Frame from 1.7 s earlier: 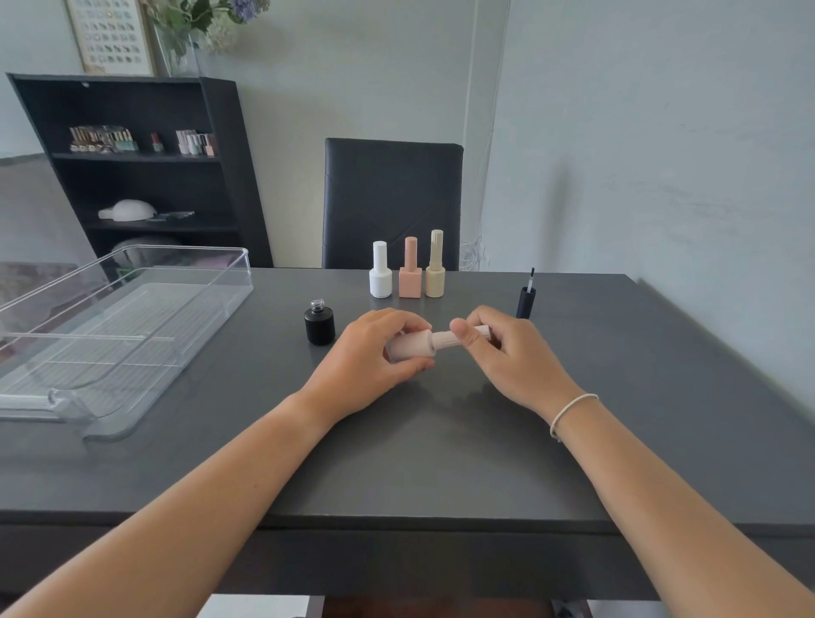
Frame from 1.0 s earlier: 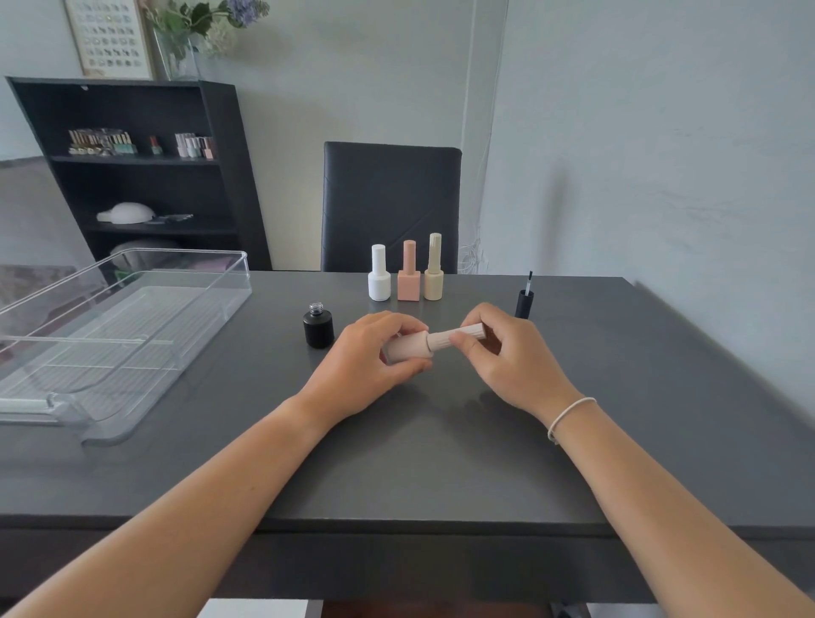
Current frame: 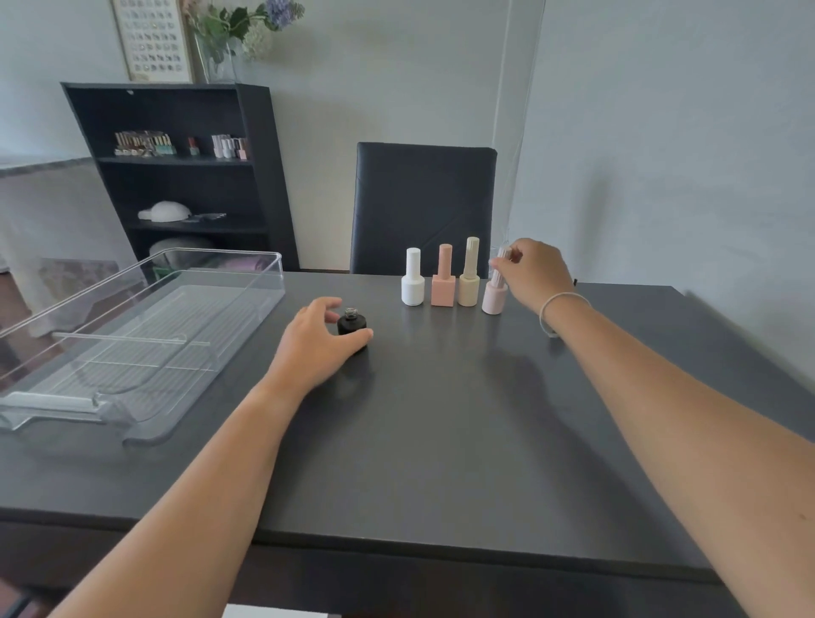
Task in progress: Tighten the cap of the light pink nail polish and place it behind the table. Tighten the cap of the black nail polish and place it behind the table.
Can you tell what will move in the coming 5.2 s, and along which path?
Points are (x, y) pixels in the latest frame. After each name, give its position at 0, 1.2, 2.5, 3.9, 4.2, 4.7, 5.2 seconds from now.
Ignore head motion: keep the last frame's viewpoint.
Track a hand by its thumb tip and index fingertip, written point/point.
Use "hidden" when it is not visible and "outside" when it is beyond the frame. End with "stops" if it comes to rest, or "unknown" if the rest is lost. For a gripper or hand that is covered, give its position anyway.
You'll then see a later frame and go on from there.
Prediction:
black nail polish bottle: (352, 326) (387, 328) (408, 335) (413, 340) (411, 336) (414, 340) (425, 345)
black nail polish brush cap: hidden (572, 309) (486, 333) (488, 330) (490, 329) (488, 330) (469, 344)
left hand: (368, 329)/(341, 300) (406, 342)/(389, 310) (422, 350)/(418, 318) (424, 356)/(426, 321) (425, 352)/(424, 316) (425, 357)/(428, 321) (437, 363)/(442, 325)
right hand: (495, 256)/(505, 267) (554, 308)/(567, 302) (473, 335)/(473, 323) (475, 335)/(472, 319) (475, 334)/(472, 320) (475, 336)/(470, 320) (458, 332)/(463, 345)

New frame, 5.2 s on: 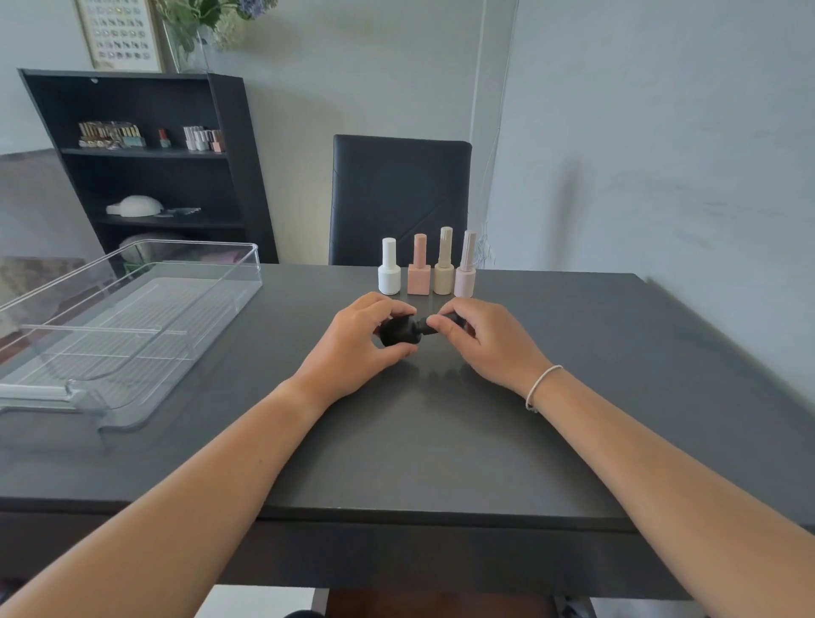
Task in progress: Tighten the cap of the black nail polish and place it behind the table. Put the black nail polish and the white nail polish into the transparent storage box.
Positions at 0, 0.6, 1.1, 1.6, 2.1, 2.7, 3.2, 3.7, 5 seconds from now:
black nail polish bottle: (399, 330) (397, 328) (396, 329) (397, 331) (395, 329) (408, 336) (374, 284) (362, 285) (360, 284)
black nail polish brush cap: (436, 324) (438, 320) (433, 322) (430, 324) (432, 321) (428, 317) (375, 257) (360, 260) (359, 257)
left hand: (411, 347)/(415, 311) (412, 345)/(415, 310) (412, 345)/(415, 311) (413, 346)/(415, 312) (411, 346)/(414, 312) (402, 331)/(398, 305) (348, 333)/(341, 318) (349, 331)/(342, 316) (361, 250)/(361, 240)
right hand: (430, 316)/(436, 330) (430, 327)/(438, 318) (430, 318)/(442, 321) (431, 314)/(447, 330) (432, 322)/(443, 323) (433, 301)/(445, 316) (373, 242)/(368, 246) (362, 241)/(355, 243) (391, 238)/(378, 237)

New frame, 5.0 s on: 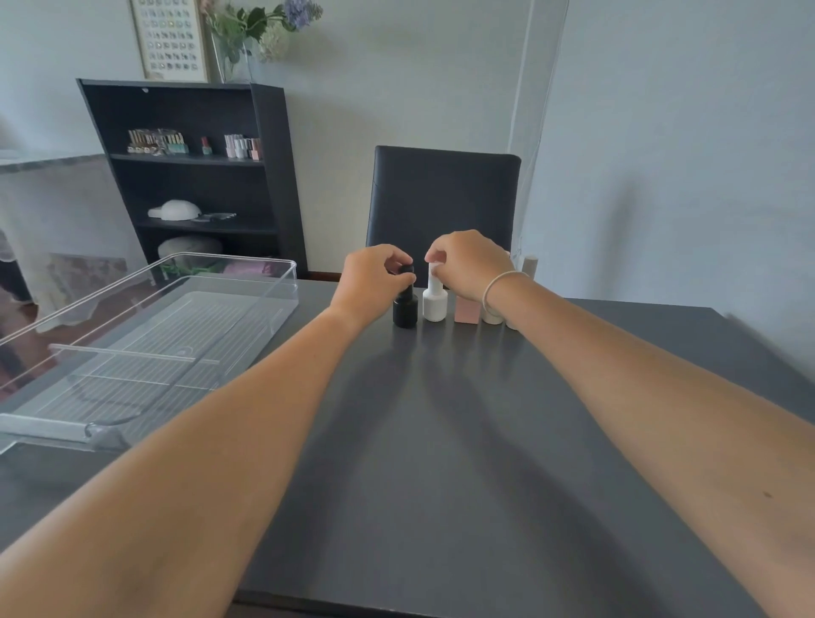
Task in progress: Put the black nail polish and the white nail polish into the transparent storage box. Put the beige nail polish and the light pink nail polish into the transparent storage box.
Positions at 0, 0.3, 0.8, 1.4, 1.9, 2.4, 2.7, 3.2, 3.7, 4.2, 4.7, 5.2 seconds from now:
light pink nail polish bottle: (526, 279) (526, 279) (526, 279) (526, 279) (526, 279) (526, 279) (526, 279) (527, 302) (536, 292) (425, 212) (234, 243) (218, 270)
black nail polish bottle: (405, 310) (359, 255) (213, 259) (252, 287) (256, 293) stops
black nail polish brush cap: (406, 280) (355, 226) (207, 232) (246, 262) stops
white nail polish bottle: (434, 296) (398, 250) (242, 247) (272, 281) (276, 283) stops
beige nail polish bottle: (493, 313) (493, 313) (493, 313) (493, 313) (493, 313) (493, 313) (493, 313) (504, 297) (504, 278) (353, 172) (172, 247) (195, 273)
left hand: (408, 273)/(408, 262) (356, 209)/(355, 198) (207, 212)/(209, 202) (249, 247)/(249, 237) (253, 253)/(254, 244) (341, 201)/(348, 190) (453, 231)/(460, 220) (506, 262)/(512, 251) (509, 239)/(516, 232) (344, 109)/(349, 94) (169, 194)/(176, 186) (194, 230)/(199, 222)
right hand: (443, 261)/(426, 258) (405, 212)/(393, 209) (252, 205)/(249, 202) (270, 245)/(266, 243) (270, 245)/(266, 238) (418, 208)/(409, 201) (532, 233)/(521, 221) (530, 262)/(526, 259) (543, 247)/(539, 247) (428, 148)/(425, 149) (231, 186)/(229, 187) (210, 226)/(209, 224)

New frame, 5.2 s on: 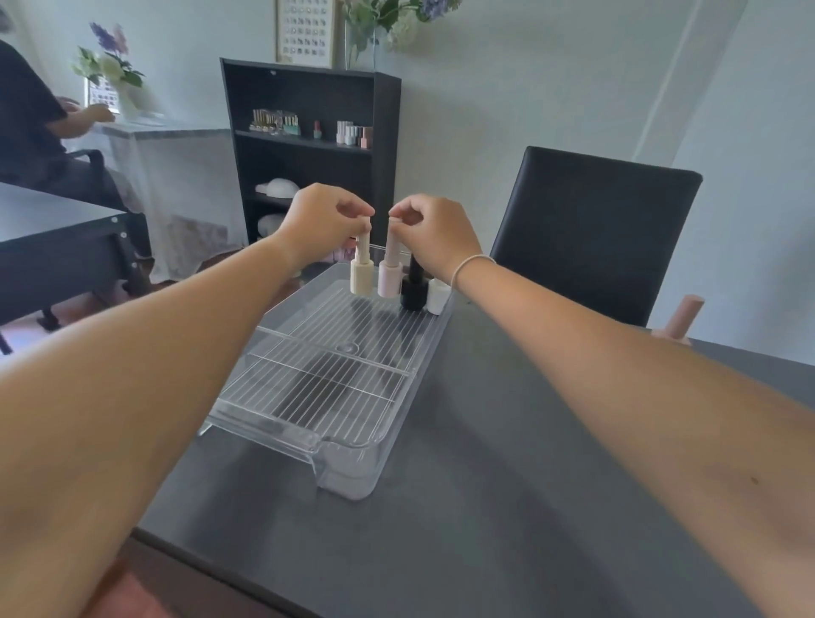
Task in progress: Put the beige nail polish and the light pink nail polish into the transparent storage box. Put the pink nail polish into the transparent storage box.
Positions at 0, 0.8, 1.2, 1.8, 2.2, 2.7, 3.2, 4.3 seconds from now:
square pink nail polish bottle: (676, 326) (676, 326) (676, 326) (676, 326) (676, 326) (676, 341) (502, 215) (348, 267)
left hand: (369, 218)/(373, 210) (379, 224)/(384, 214) (382, 200)/(392, 190) (657, 259)/(661, 240) (702, 320)/(710, 287) (685, 303)/(705, 299) (512, 162)/(523, 146) (343, 232)/(356, 227)
right hand: (394, 217)/(389, 215) (399, 223)/(395, 220) (432, 216)/(428, 201) (758, 328)/(751, 305) (719, 394)/(716, 375) (720, 394)/(716, 381) (525, 327)/(515, 296) (418, 329)/(408, 332)

